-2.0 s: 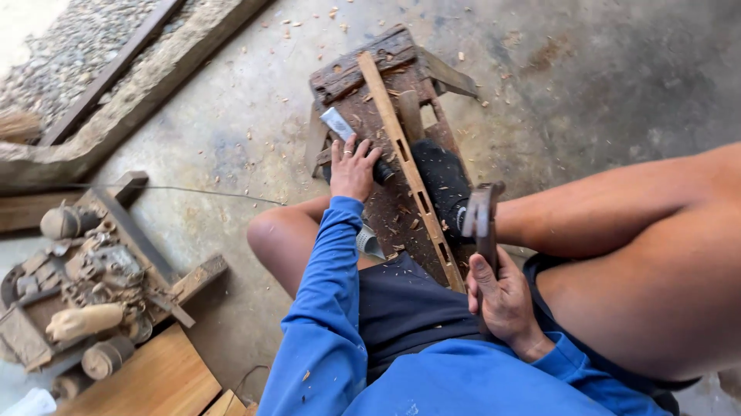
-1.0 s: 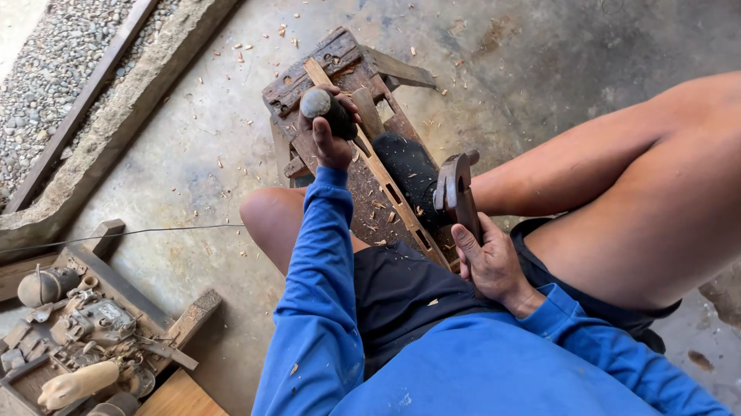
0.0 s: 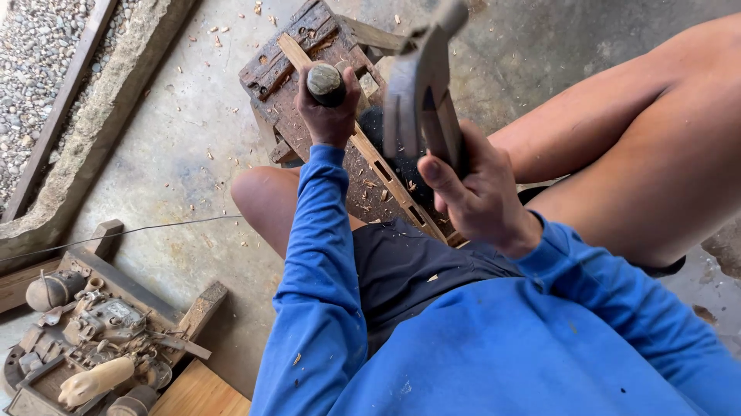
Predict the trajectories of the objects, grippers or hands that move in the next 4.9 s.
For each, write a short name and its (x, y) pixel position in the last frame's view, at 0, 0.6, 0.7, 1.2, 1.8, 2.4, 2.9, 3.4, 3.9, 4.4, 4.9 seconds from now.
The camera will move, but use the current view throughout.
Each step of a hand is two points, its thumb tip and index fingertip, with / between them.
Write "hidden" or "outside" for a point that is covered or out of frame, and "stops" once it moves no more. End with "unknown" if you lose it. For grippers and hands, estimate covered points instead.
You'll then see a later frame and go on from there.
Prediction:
claw hammer: (434, 116) (344, 109) (356, 116) (355, 139) (426, 150) (387, 152) (326, 142) (340, 139) (375, 137) (359, 157) (403, 144)
wide chisel with black wrapped handle: (328, 89) (338, 120) (339, 125) (302, 91) (292, 131) (325, 127) (318, 128) (310, 128) (303, 128) (350, 126) (312, 128)
left hand: (352, 70)/(331, 69) (351, 86)/(337, 79) (354, 105)/(341, 94) (326, 82)/(317, 78) (315, 111)/(275, 101) (348, 105)/(329, 105) (349, 107)/(334, 100) (364, 113)/(335, 88) (327, 108)/(312, 109) (367, 119)/(354, 110) (334, 114)/(320, 111)
right hand: (428, 158)/(428, 149) (361, 151)/(373, 122) (371, 148)/(395, 123) (361, 171)/(389, 153) (422, 184)/(426, 187) (389, 194)/(398, 185) (345, 184)/(370, 153) (354, 158)/(380, 131) (377, 174)/(403, 155) (367, 186)/(386, 158) (400, 188)/(420, 176)

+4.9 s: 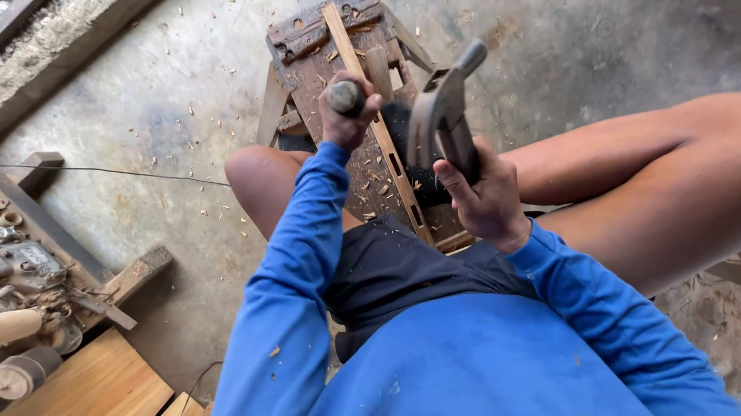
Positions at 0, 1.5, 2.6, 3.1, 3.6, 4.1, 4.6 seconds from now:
claw hammer: (449, 133) (444, 132) (407, 130) (423, 135) (416, 119) (494, 93) (443, 95)
wide chisel with black wrapped handle: (350, 103) (375, 113) hidden (329, 94) (346, 99) (363, 105) (361, 95)
left hand: (375, 96)/(363, 89) (399, 103)/(389, 94) (393, 103)/(381, 91) (357, 86)/(345, 80) (405, 112)/(393, 92) (390, 97)/(380, 93) (379, 88)/(374, 81)
right hand: (436, 172)/(453, 168) (434, 162)/(448, 162) (410, 168)/(429, 154) (421, 169)/(446, 161) (413, 149)/(443, 139) (464, 140)/(474, 137) (436, 139)/(450, 135)

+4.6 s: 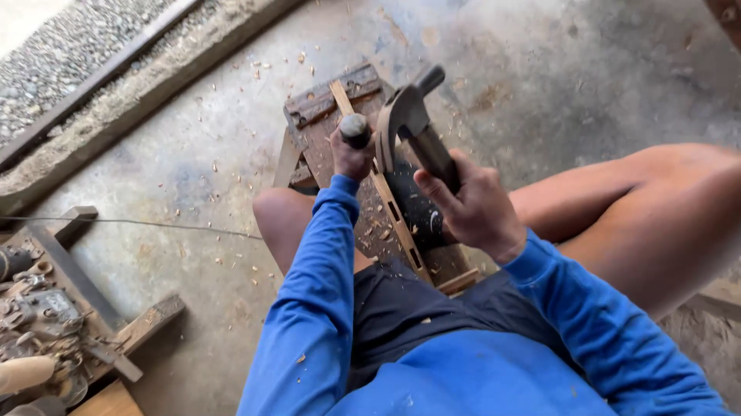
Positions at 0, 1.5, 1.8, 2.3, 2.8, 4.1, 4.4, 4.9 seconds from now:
claw hammer: (423, 139) (493, 186) (494, 186) (484, 180) (467, 187) (434, 248) (419, 232) (469, 310)
wide chisel with black wrapped handle: (357, 134) hidden (325, 140) stops
narrow chisel with wooden handle: (378, 121) (378, 121) (371, 129) (358, 142) (375, 193) (383, 194) (386, 193) (388, 197)
left hand: (373, 128)/(368, 121) (360, 116)/(327, 104) (405, 133)/(373, 99) (351, 147)/(316, 124) (389, 198)/(363, 173) (403, 188)/(395, 185) (406, 191)/(397, 188) (410, 190)/(398, 187)
right hand: (418, 178)/(433, 173) (482, 210)/(482, 220) (484, 209)/(478, 214) (475, 203)/(472, 213) (461, 210)/(459, 220) (452, 252)/(451, 233) (443, 235)/(446, 220) (453, 246)/(451, 237)

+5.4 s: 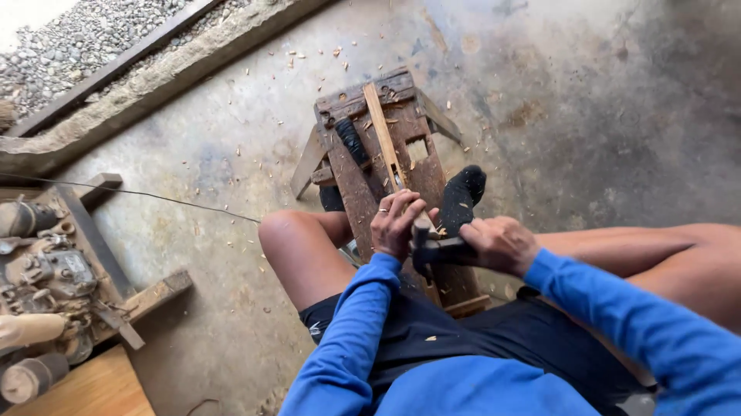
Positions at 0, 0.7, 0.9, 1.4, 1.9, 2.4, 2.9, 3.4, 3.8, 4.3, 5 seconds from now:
claw hammer: (443, 250) (494, 248) (489, 240) (552, 252) (497, 190) (521, 219) (519, 229) (551, 180) (472, 159) (525, 239) (476, 227)
narrow chisel with wooden handle: (412, 210) (376, 137) (381, 141) (393, 151) (405, 180) (369, 105) (363, 121) (401, 134) (400, 162) (359, 133) (398, 204)
left hand: (433, 205)/(422, 198) (405, 132)/(390, 130) (411, 137)/(393, 135) (422, 151)/(400, 135) (427, 179)/(419, 164) (378, 77)/(369, 80) (383, 104)/(371, 100) (422, 122)/(406, 114) (415, 143)/(405, 133) (342, 83)/(346, 95) (424, 212)/(415, 205)
right hand: (462, 253)/(468, 235) (481, 266)/(491, 250) (474, 260)/(483, 249) (479, 260)/(491, 225) (488, 216)/(487, 225) (527, 224)/(504, 234) (523, 241)/(499, 250) (534, 220)/(505, 208) (455, 193)/(468, 195) (527, 248)/(507, 263) (475, 246)/(470, 259)

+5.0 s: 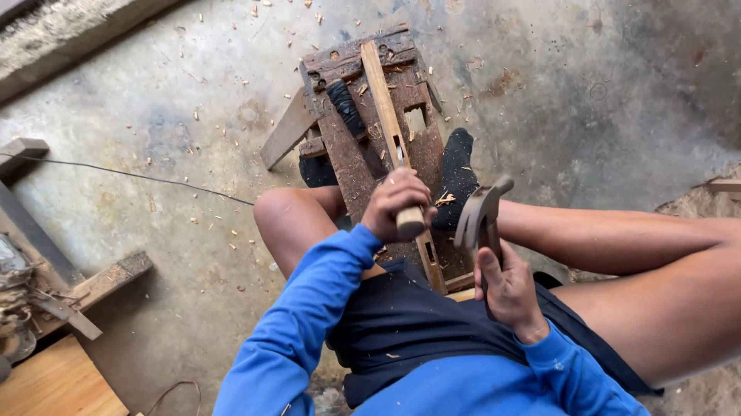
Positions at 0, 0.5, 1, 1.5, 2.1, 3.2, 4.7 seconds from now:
claw hammer: (486, 229) (444, 260) (429, 277) (463, 261) (493, 273) (447, 194) (507, 155)
narrow chisel with wooden handle: (406, 202) (419, 219) (416, 219) (365, 139) (387, 153) (380, 144) (380, 86)
left hand: (434, 211)/(426, 204) (444, 221)/(438, 216) (438, 220)/(435, 218) (393, 125)/(381, 130) (411, 143)/(401, 138) (386, 137)/(390, 128) (396, 82)/(365, 57)
right hand: (488, 249)/(477, 260) (461, 276)/(464, 260) (445, 284)/(459, 265) (458, 286)/(470, 268) (479, 289)/(485, 252) (435, 227)/(450, 193) (507, 190)/(490, 196)

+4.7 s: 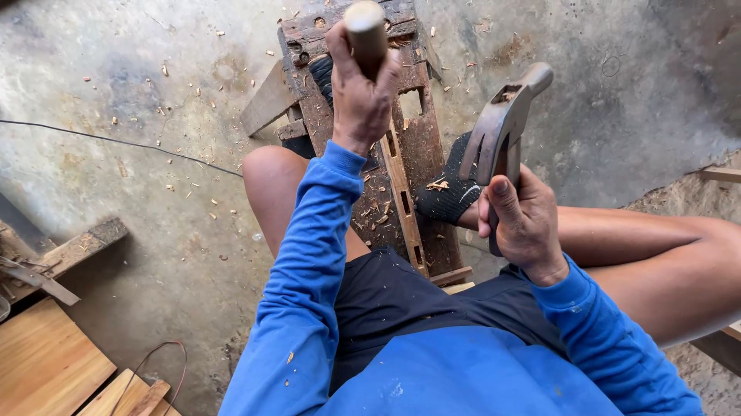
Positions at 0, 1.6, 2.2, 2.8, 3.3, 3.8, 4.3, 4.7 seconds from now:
claw hammer: (505, 144) (506, 19) (419, 38) (491, 37) (539, 13) (475, 141) (492, 242) (471, 240)
narrow chisel with wooden handle: (369, 55) (393, 65) (392, 62) (390, 51) (393, 47) (419, 170) (351, 115) (366, 110)
left hand: (388, 52)/(353, 20) (414, 51)/(378, 33) (420, 64)/(396, 45) (412, 45)/(394, 25) (411, 51)/(389, 28) (436, 151)/(419, 132) (384, 104)/(367, 100) (396, 100)/(378, 94)
right hand: (501, 184)/(483, 186) (448, 15)/(479, 38) (419, 56)/(463, 74) outside/(450, 18) outside/(504, 4) (467, 176)/(467, 175) (484, 263)/(476, 273) (467, 265)/(461, 276)

